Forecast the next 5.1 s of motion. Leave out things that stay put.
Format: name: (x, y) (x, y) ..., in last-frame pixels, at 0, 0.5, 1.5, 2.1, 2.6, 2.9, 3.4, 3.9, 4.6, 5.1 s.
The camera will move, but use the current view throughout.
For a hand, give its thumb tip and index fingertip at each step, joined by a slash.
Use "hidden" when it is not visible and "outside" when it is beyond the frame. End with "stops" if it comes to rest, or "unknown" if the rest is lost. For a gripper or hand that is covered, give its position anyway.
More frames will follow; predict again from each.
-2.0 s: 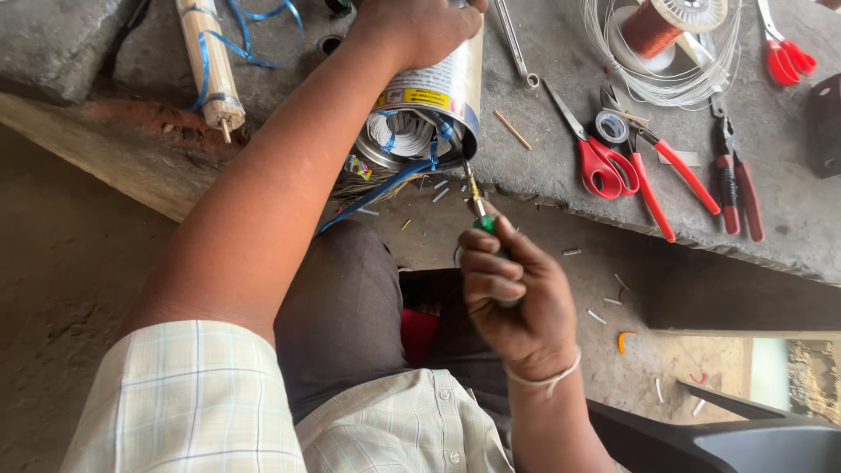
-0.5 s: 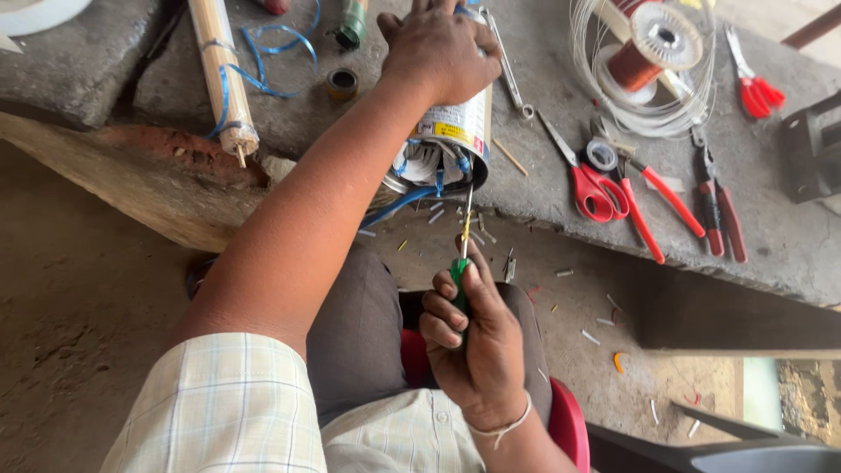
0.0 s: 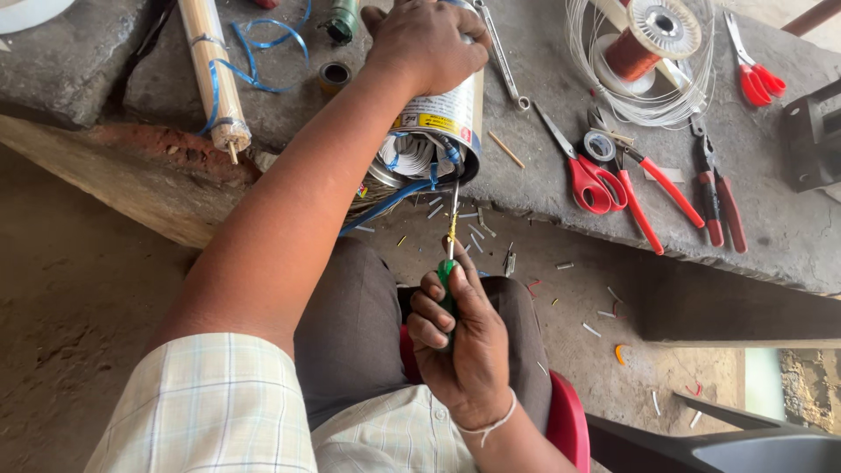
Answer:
cylindrical steel motor stator with blue cable: (436, 105) (433, 104) (431, 103) (436, 103) (438, 103) (445, 106) (454, 109) (455, 103) (467, 106) (479, 107)
green-handled screwdriver: (451, 250) (451, 246) (452, 263) (467, 240) (453, 245) (455, 257) (442, 256) (446, 238) (458, 246) (449, 284)
left hand: (477, 50)/(480, 34) (470, 53)/(472, 41) (466, 51)/(466, 37) (475, 48)/(473, 38) (476, 46)/(479, 37) (487, 46)/(488, 36) (489, 54)/(491, 43) (483, 47)/(473, 38) (493, 53)/(484, 32) (506, 45)/(497, 36)
right hand: (459, 275)/(450, 238) (460, 273)/(450, 237) (461, 290)/(454, 253) (476, 255)/(469, 232) (459, 264)/(455, 229) (468, 274)/(457, 242) (448, 274)/(443, 244) (465, 252)/(449, 232) (466, 282)/(460, 246) (455, 315)/(454, 272)

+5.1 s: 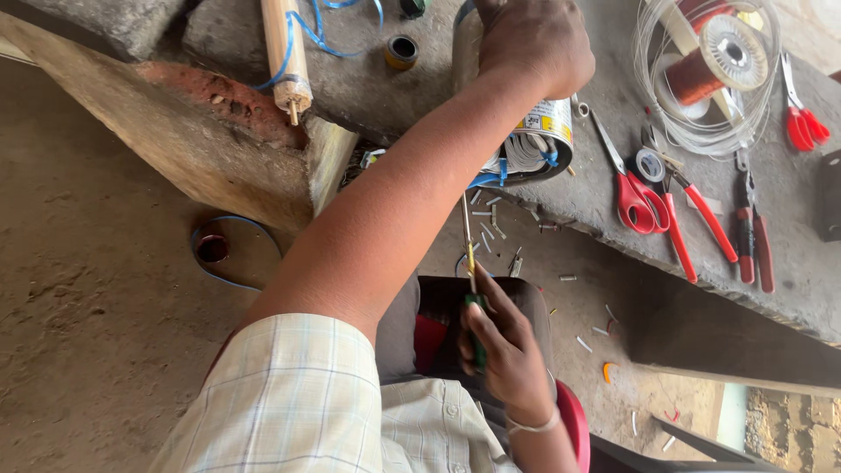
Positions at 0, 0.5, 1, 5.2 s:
green-handled screwdriver: (472, 279) (496, 251) (469, 249) (455, 214)
left hand: (568, 46)/(558, 35) (574, 55)/(564, 44) (560, 30)/(557, 17) unknown
right hand: (475, 310)/(477, 267) (500, 277)/(507, 237) (468, 270)/(467, 241) (441, 265)/(461, 217)

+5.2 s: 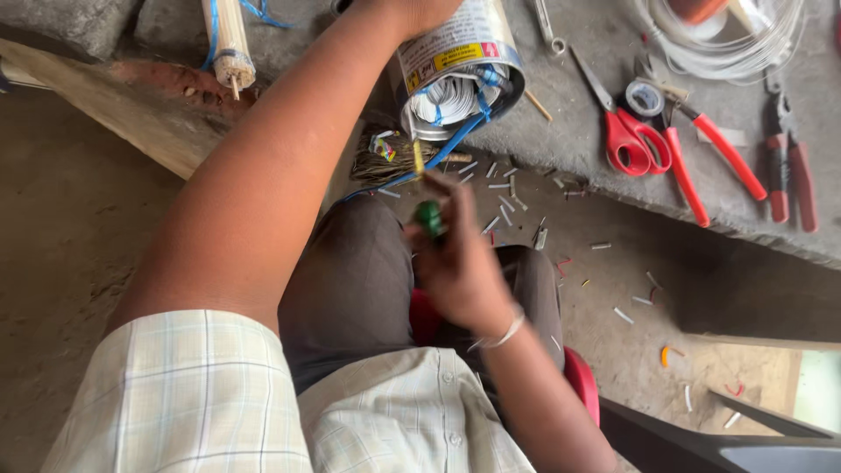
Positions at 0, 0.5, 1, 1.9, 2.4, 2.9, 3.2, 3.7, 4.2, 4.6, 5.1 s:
cylindrical steel motor stator with blue cable: hidden hidden (470, 50) (515, 27) (528, 42) (515, 35) (526, 37) (520, 30) (513, 27) (499, 29) (514, 65)
green-handled screwdriver: (422, 177) (418, 179) (446, 220) (604, 76) (606, 145) (514, 228) (523, 210) (508, 193) (501, 186) (523, 285) (568, 319)
right hand: (414, 232)/(427, 180) (415, 240)/(423, 189) (444, 274)/(446, 230) (533, 118)/(582, 75) (566, 177)/(591, 153) (518, 272)/(525, 232) (529, 254)/(530, 208) (504, 230)/(515, 190) (498, 218)/(507, 176) (535, 333)/(540, 296) (571, 357)/(586, 329)

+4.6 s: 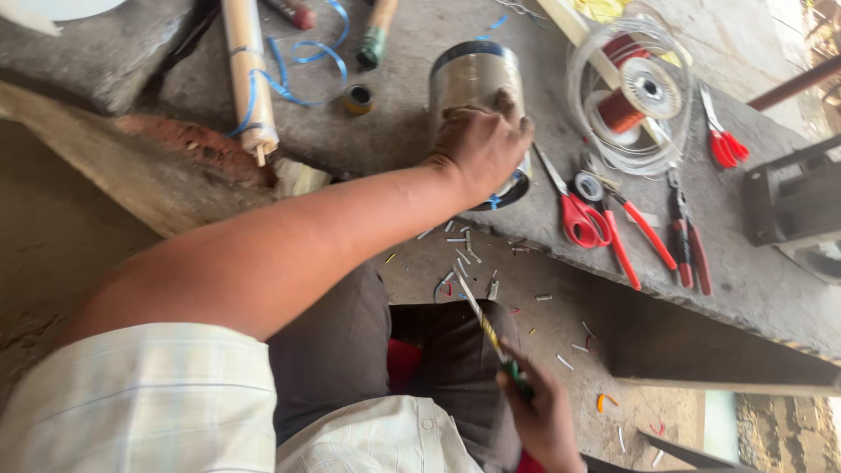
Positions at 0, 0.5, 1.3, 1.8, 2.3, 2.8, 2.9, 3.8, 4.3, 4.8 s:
cylindrical steel motor stator with blue cable: (478, 118) (491, 148) (476, 129) (485, 133) (487, 127) (488, 128) (487, 129) (485, 128) (483, 122) (474, 123)
green-handled screwdriver: (490, 334) (524, 366) (649, 281) (602, 232) (560, 231) (535, 207) (533, 195) (530, 225) (553, 174) (528, 210)
left hand: (490, 147)/(515, 107) (503, 110)/(509, 97) (472, 97)/(497, 72) (479, 99)/(507, 73) (481, 92)/(504, 69) (483, 94)/(508, 73) (482, 98)/(507, 80) (479, 91)/(500, 68) (471, 85)/(499, 60) (460, 84)/(483, 58)
right hand: (502, 379)/(505, 344) (527, 403)/(539, 375) (808, 335)/(759, 321) (792, 287)/(695, 281) (734, 328)/(624, 287) (686, 313)/(581, 260) (664, 251)/(586, 244) (608, 289)/(570, 299) (650, 158)/(612, 190) (614, 253)/(575, 270)

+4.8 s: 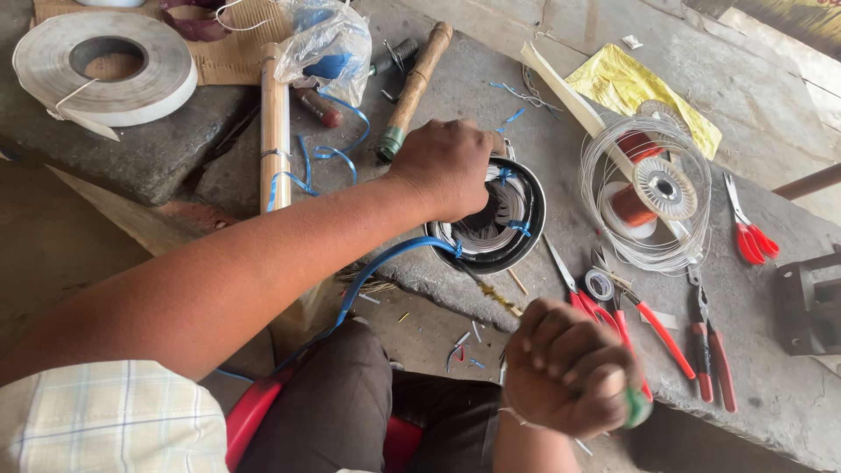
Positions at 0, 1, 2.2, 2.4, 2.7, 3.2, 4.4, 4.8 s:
cylindrical steel motor stator with blue cable: (484, 213) (490, 225) (491, 208) (498, 207) (499, 210) (494, 234) (499, 225) (494, 209)
green-handled screwdriver: (526, 318) (579, 357) (501, 237) (517, 256) (512, 277) (488, 314) (656, 302) (557, 242)
left hand: (472, 179)/(495, 155) (480, 191)/(497, 166) (496, 186)/(503, 145) (491, 172)/(512, 146) (490, 176)/(509, 146) (498, 209)/(517, 189) (498, 191)/(524, 170) (493, 176)/(516, 153)
right hand: (609, 379)/(572, 385) (746, 453)/(708, 455) (548, 306)/(528, 263) (590, 340)/(556, 299) (576, 346)/(547, 337) (532, 377)/(519, 368) (709, 339)/(662, 300) (507, 382)/(509, 350)

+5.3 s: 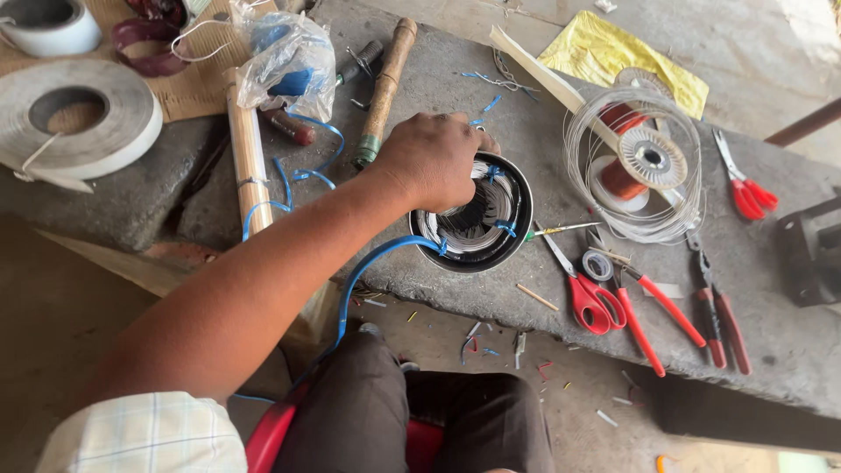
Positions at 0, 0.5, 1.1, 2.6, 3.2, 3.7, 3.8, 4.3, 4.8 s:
cylindrical steel motor stator with blue cable: (470, 209) (468, 198) (458, 198) (463, 218) (463, 215) (465, 216) (464, 216) (449, 215) (438, 230)
green-handled screwdriver: (549, 231) (549, 231) (549, 231) (627, 241) (553, 330) (512, 297) (509, 290) (643, 373) (514, 370)
left hand: (458, 178)/(483, 149) (458, 167)/(483, 137) (445, 167)/(473, 140) (449, 187)/(480, 153) (447, 186)/(475, 149) (449, 185)/(475, 154) (449, 185)/(475, 153) (443, 192)/(464, 154) (431, 210)/(460, 165)
right hand: (545, 394)/(487, 367) (548, 372)/(464, 361) (526, 388)/(455, 372) (618, 234)/(619, 214) (722, 435)/(625, 415) (629, 381)/(552, 355) (624, 361)/(549, 343) outside/(700, 461) outside/(517, 468)

